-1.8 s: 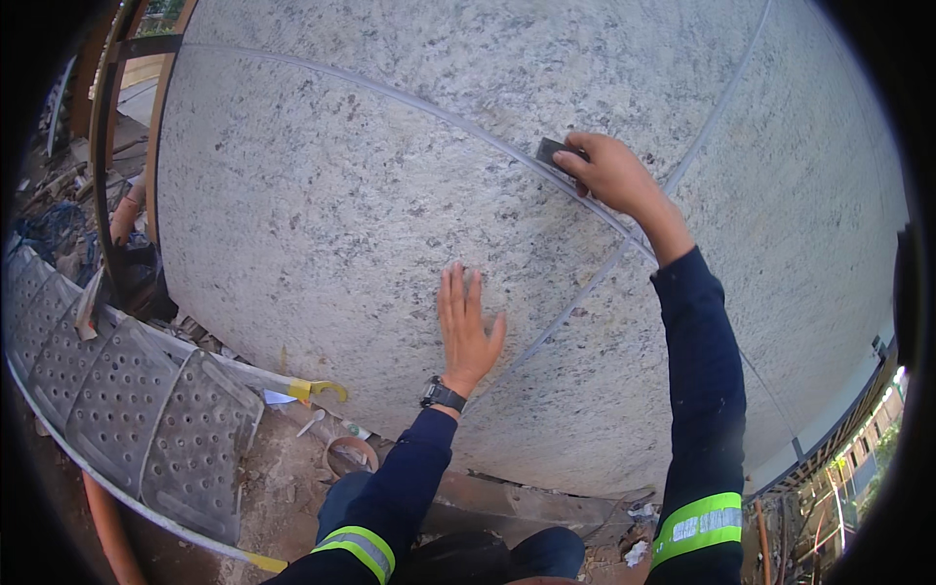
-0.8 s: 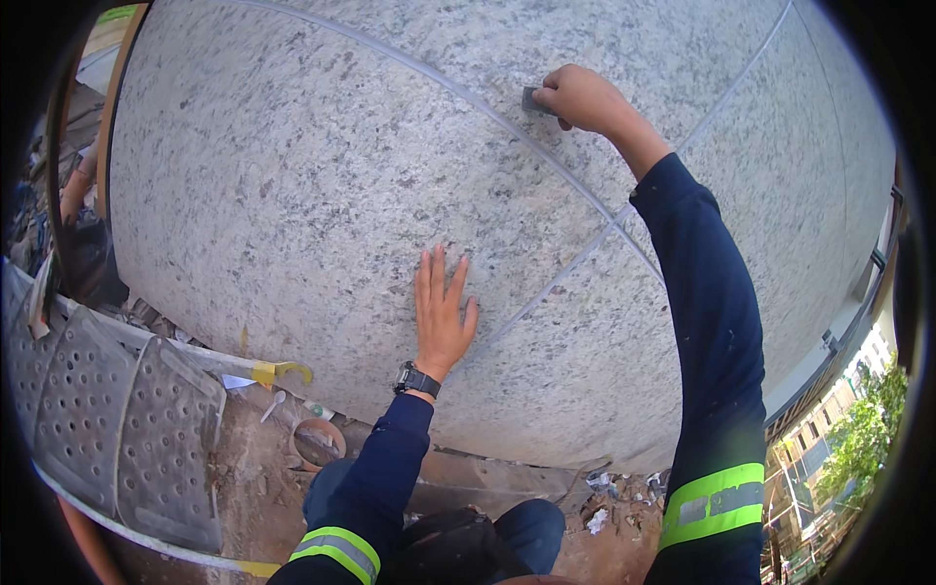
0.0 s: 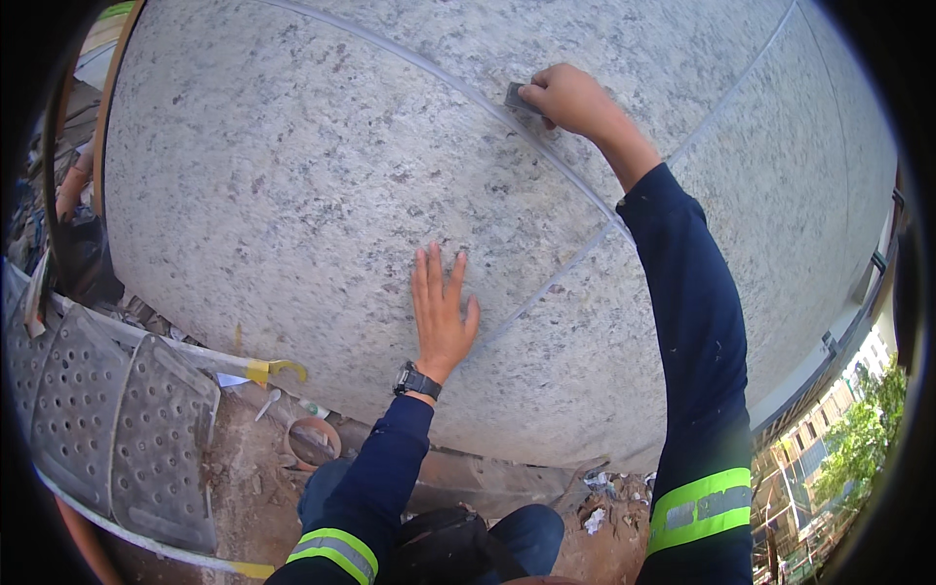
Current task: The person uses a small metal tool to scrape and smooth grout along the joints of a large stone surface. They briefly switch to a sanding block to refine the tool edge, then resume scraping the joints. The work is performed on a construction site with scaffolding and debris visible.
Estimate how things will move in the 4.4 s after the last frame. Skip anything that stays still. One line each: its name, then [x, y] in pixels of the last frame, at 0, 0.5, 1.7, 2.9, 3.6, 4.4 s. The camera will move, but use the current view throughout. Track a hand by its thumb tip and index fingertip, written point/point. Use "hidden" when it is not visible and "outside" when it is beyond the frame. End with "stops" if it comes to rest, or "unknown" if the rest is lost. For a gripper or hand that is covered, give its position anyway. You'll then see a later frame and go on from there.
gray and white sanding block: [522, 99] [520, 97] [532, 98] [506, 99] [503, 112] [502, 108]
right hand: [522, 90]/[531, 106] [519, 87]/[529, 105] [532, 93]/[545, 101] [507, 93]/[518, 101] [508, 103]/[513, 123] [506, 100]/[504, 120]

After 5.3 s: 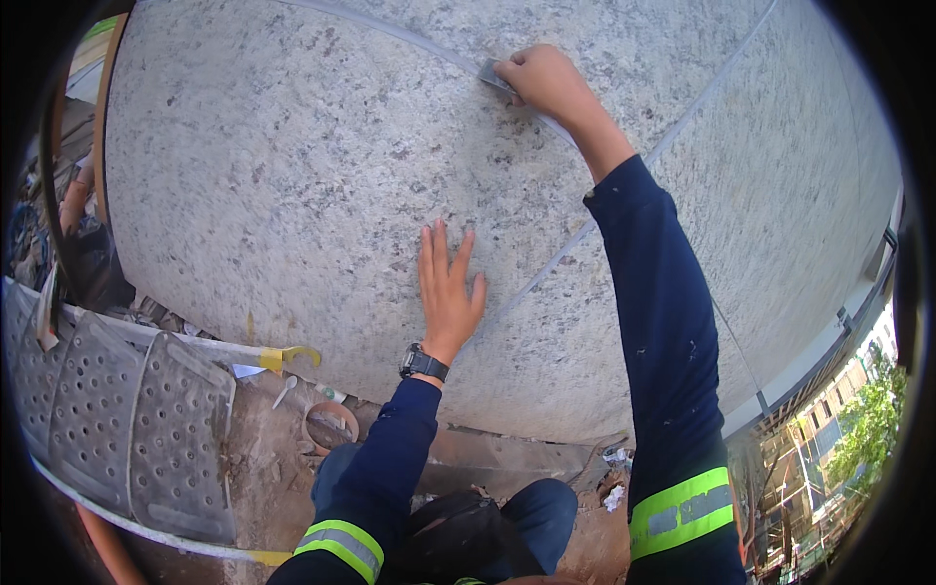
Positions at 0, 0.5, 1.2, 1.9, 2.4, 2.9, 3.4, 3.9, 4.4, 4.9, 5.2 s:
gray and white sanding block: [496, 76] [486, 65] [493, 68] [507, 65] [510, 68] [497, 63] [499, 66] [488, 55] stops
right hand: [496, 64]/[505, 87] [491, 57]/[502, 79] [500, 59]/[506, 76] [508, 56]/[519, 78] [512, 57]/[524, 77] [505, 58]/[509, 77] [504, 53]/[515, 70] [495, 49]/[504, 67] stops

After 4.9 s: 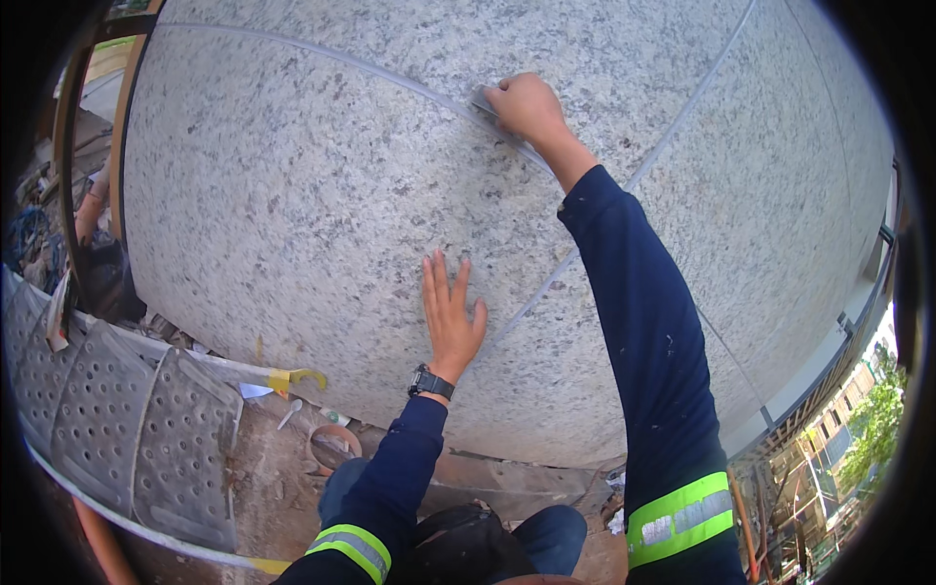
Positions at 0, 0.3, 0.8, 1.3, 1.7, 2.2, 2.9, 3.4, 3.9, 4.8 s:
gray and white sanding block: [483, 102] [482, 103] [474, 90] [466, 91] [473, 91] [480, 95] [480, 83] [483, 86] [487, 92] [510, 82]
right hand: [490, 91]/[498, 108] [487, 92]/[496, 107] [479, 81]/[489, 95] [474, 85]/[484, 101] [479, 83]/[490, 95] [481, 87]/[491, 100] [476, 74]/[489, 86] [476, 77]/[492, 87] [482, 81]/[499, 95] [504, 75]/[525, 82]

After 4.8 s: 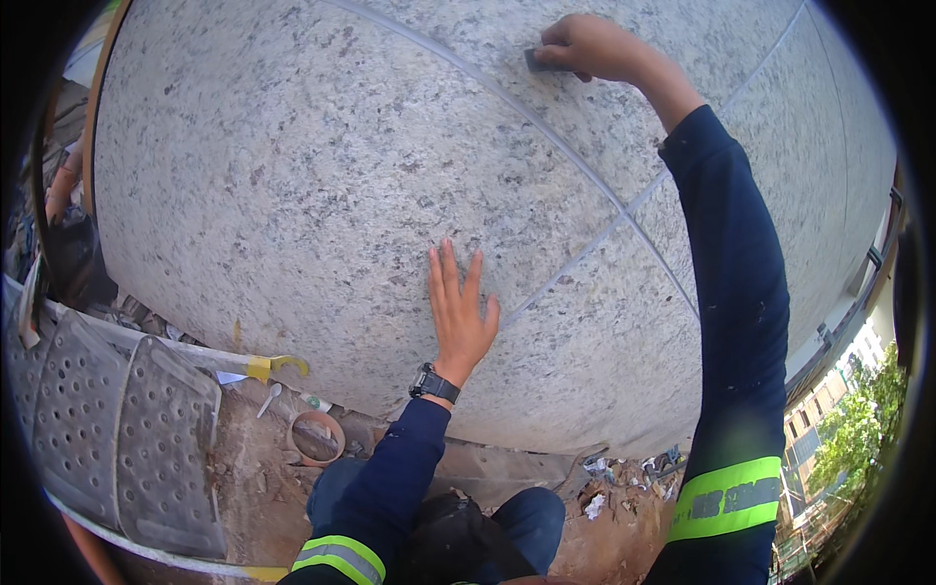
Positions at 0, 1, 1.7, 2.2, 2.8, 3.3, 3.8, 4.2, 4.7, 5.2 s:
gray and white sanding block: [543, 60] [527, 48] [539, 388] [551, 394] [522, 387] [503, 423] [488, 432] [573, 397] [584, 404] [563, 398]
left hand: [488, 294]/[480, 250] [486, 297]/[480, 250] [554, 372]/[572, 342] [443, 561]/[454, 557] [469, 559]/[469, 547] [504, 439]/[532, 400] [495, 443]/[514, 399] [470, 394]/[447, 372] [360, 440]/[345, 440] [410, 464]/[392, 461]
right hand: [537, 52]/[558, 62] [524, 39]/[539, 45] [548, 382]/[538, 378] [554, 393]/[551, 392] [524, 388]/[521, 384] [503, 419]/[501, 413] [492, 426]/[487, 423] [576, 394]/[569, 391] [589, 403]/[584, 396] [566, 403]/[564, 397]

